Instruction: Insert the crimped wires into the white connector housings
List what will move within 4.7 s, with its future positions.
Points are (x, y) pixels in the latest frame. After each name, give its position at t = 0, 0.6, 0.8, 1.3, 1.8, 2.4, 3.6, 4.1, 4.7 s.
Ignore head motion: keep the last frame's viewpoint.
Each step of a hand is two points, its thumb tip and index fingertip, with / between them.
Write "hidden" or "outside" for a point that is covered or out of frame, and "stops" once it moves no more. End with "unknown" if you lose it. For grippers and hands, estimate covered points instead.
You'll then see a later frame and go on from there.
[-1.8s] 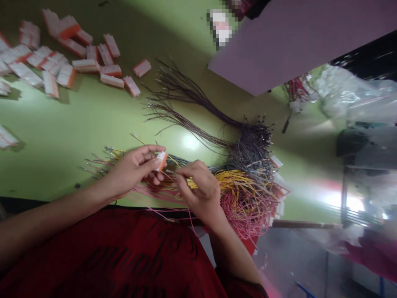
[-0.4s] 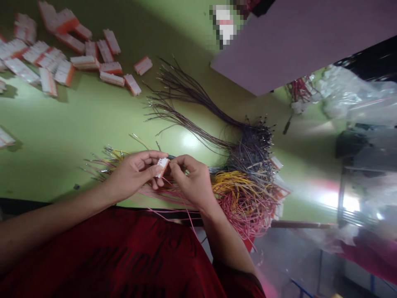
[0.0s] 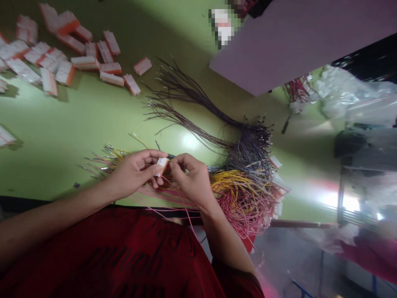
white and orange connector housing: (162, 166) (159, 161) (159, 159) (161, 159) (161, 160) (162, 161) (162, 153) stops
brown crimped wire: hidden (165, 133) (174, 146) (174, 158) (169, 160) (170, 160) hidden hidden hidden
purple crimped wire: hidden hidden hidden hidden hidden hidden hidden (223, 101) (178, 156)
left hand: (167, 167)/(166, 158) (162, 160)/(162, 151) (163, 158)/(163, 150) (165, 158)/(164, 148) (167, 161)/(164, 150) (166, 161)/(165, 153) (168, 154)/(166, 144) (165, 150)/(163, 142) (165, 151)/(165, 142)
right hand: (172, 163)/(170, 168) (169, 129)/(165, 134) (178, 147)/(172, 151) (178, 159)/(173, 165) (173, 159)/(170, 167) (170, 159)/(169, 165) (186, 134)/(183, 143) (229, 109)/(225, 106) (179, 158)/(174, 160)

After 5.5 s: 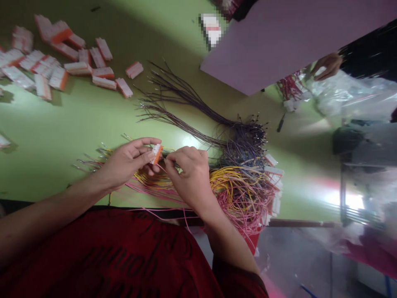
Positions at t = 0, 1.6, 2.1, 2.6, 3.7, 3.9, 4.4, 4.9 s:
white and orange connector housing: (156, 153) (170, 166) (277, 201) hidden hidden hidden hidden hidden
white and orange connector housing: (3, 141) (3, 141) (3, 141) outside (133, 188) (133, 187) (134, 192) (133, 197)
white and orange connector housing: hidden outside outside outside (89, 237) (90, 236) (91, 239) (91, 245)
pink crimped wire: hidden hidden hidden (154, 196) (146, 205) (145, 206) (144, 204) (140, 206)
left hand: (160, 154)/(160, 143) (172, 170)/(178, 155) outside outside/(0, 151) (135, 196)/(133, 178) (135, 195)/(134, 178) (137, 200)/(134, 183) (137, 204)/(131, 188)
right hand: (167, 156)/(165, 164) (171, 174)/(174, 157) (265, 183)/(273, 193) (149, 206)/(143, 205) (148, 207)/(141, 209) (149, 207)/(142, 214) (143, 207)/(139, 219) (136, 208)/(134, 217)

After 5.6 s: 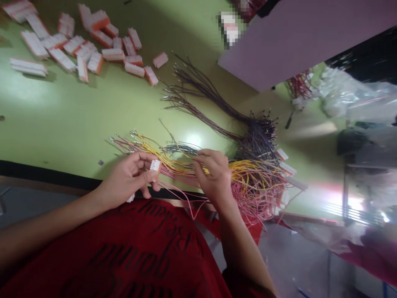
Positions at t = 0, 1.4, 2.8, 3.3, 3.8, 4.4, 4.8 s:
white and orange connector housing: (154, 170) (165, 164) (176, 165) (176, 167) stops
white and orange connector housing: (131, 198) hidden (158, 187) (159, 189) (160, 192) hidden hidden
pink crimped wire: (185, 195) (189, 196) (201, 198) (202, 200) (200, 205) stops
yellow crimped wire: (194, 161) (176, 158) (193, 165) (193, 167) (198, 190) stops
left hand: (165, 172)/(156, 163) (169, 168)/(172, 154) (183, 165)/(180, 156) (185, 169)/(180, 159) (183, 171)/(181, 162) stops
right hand: (196, 159)/(191, 160) (178, 156)/(173, 158) (196, 165)/(194, 170) (195, 165)/(192, 172) (193, 165)/(191, 171) (188, 161)/(187, 169) (187, 162)/(187, 170)

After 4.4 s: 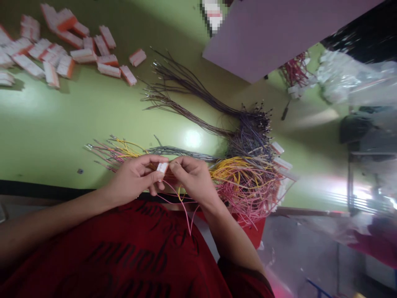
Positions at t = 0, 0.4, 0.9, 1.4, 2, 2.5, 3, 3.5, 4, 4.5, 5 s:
white and orange connector housing: (162, 171) (161, 170) (154, 162) (162, 160) (163, 160) (164, 161) (164, 164) (162, 159) (162, 159) (163, 157) (164, 134)
white and orange connector housing: hidden hidden hidden (139, 187) (138, 183) (138, 184) (137, 188) (138, 183) (138, 183) (141, 182) (145, 162)
pink crimped wire: (184, 209) (183, 208) (181, 197) (184, 198) (185, 198) (183, 200) (185, 202) (186, 196) (186, 199) (188, 194) (195, 167)
yellow crimped wire: (180, 192) (179, 193) (179, 173) (178, 178) hidden hidden hidden hidden hidden hidden hidden
left hand: (168, 173)/(168, 163) (167, 173)/(167, 164) (163, 166)/(160, 157) (169, 163)/(165, 154) (170, 162)/(169, 151) (169, 161)/(170, 152) (168, 165)/(170, 156) (167, 159)/(168, 150) (167, 161)/(169, 151) (167, 157)/(166, 149) (169, 134)/(166, 127)
right hand: (170, 163)/(170, 171) (169, 164)/(170, 172) (185, 155)/(182, 156) (178, 160)/(174, 163) (177, 164)/(178, 171) (177, 163)/(176, 171) (175, 162)/(175, 171) (170, 157)/(170, 161) (168, 157)/(170, 162) (170, 154)/(170, 159) (201, 122)/(194, 124)

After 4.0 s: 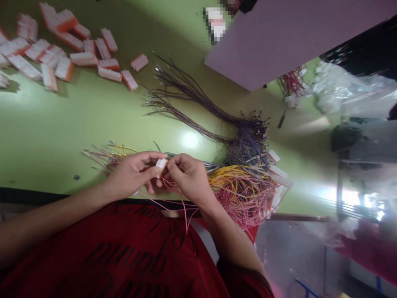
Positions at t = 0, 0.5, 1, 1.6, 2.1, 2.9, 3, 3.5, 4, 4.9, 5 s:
white and orange connector housing: (161, 167) (162, 165) (163, 141) (164, 147) (165, 145) (167, 145) (167, 145) (167, 149) (167, 149) (165, 143) (164, 143)
white and orange connector housing: (136, 192) (139, 191) (144, 170) (143, 173) (145, 171) (144, 168) (144, 168) (145, 173) (146, 172) (144, 169) (144, 169)
pink crimped wire: (184, 209) (186, 204) (193, 176) (194, 188) (192, 186) (188, 183) (189, 185) (186, 194) (185, 195) (191, 182) (190, 181)
brown crimped wire: hidden hidden (194, 128) (208, 130) (178, 145) (177, 147) (176, 147) (173, 148) (172, 149) (181, 143) (180, 142)
purple crimped wire: hidden hidden hidden hidden hidden hidden hidden hidden hidden (213, 104) (221, 100)
left hand: (166, 170)/(168, 158) (166, 165)/(165, 156) (168, 142)/(165, 134) (172, 148)/(167, 140) (169, 145)/(168, 138) (171, 145)/(171, 136) (172, 145)/(171, 136) (174, 148)/(172, 141) (174, 151)/(170, 142) (172, 144)/(167, 136) (171, 143)/(167, 136)
right hand: (167, 165)/(169, 170) (169, 162)/(169, 167) (200, 129)/(194, 129) (215, 130)/(210, 130) (176, 146)/(173, 148) (181, 148)/(176, 156) (182, 148)/(177, 155) (175, 148)/(172, 157) (172, 150)/(170, 156) (218, 107)/(212, 105) (227, 105)/(220, 102)

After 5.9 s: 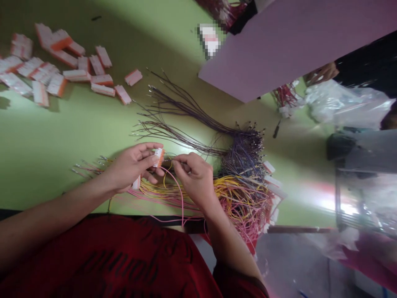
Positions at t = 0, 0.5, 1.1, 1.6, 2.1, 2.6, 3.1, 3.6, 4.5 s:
white and orange connector housing: (136, 183) (135, 183) (138, 186) (138, 186) (130, 179) (109, 171) (95, 174) (97, 172) (128, 195)
pink crimped wire: (181, 192) (181, 203) (182, 203) (184, 204) hidden hidden hidden hidden hidden
pink crimped wire: hidden hidden hidden hidden hidden hidden hidden (161, 200) (149, 203)
left hand: (161, 157)/(162, 147) (162, 159)/(163, 148) (166, 163)/(164, 150) (167, 162)/(165, 149) (148, 148)/(146, 150) (116, 171)/(108, 156) (106, 173)/(105, 160) (104, 175)/(100, 160) (131, 198)/(132, 189)
right hand: (176, 159)/(171, 163) (176, 164)/(172, 171) (171, 164)/(168, 172) (173, 164)/(170, 168) unknown

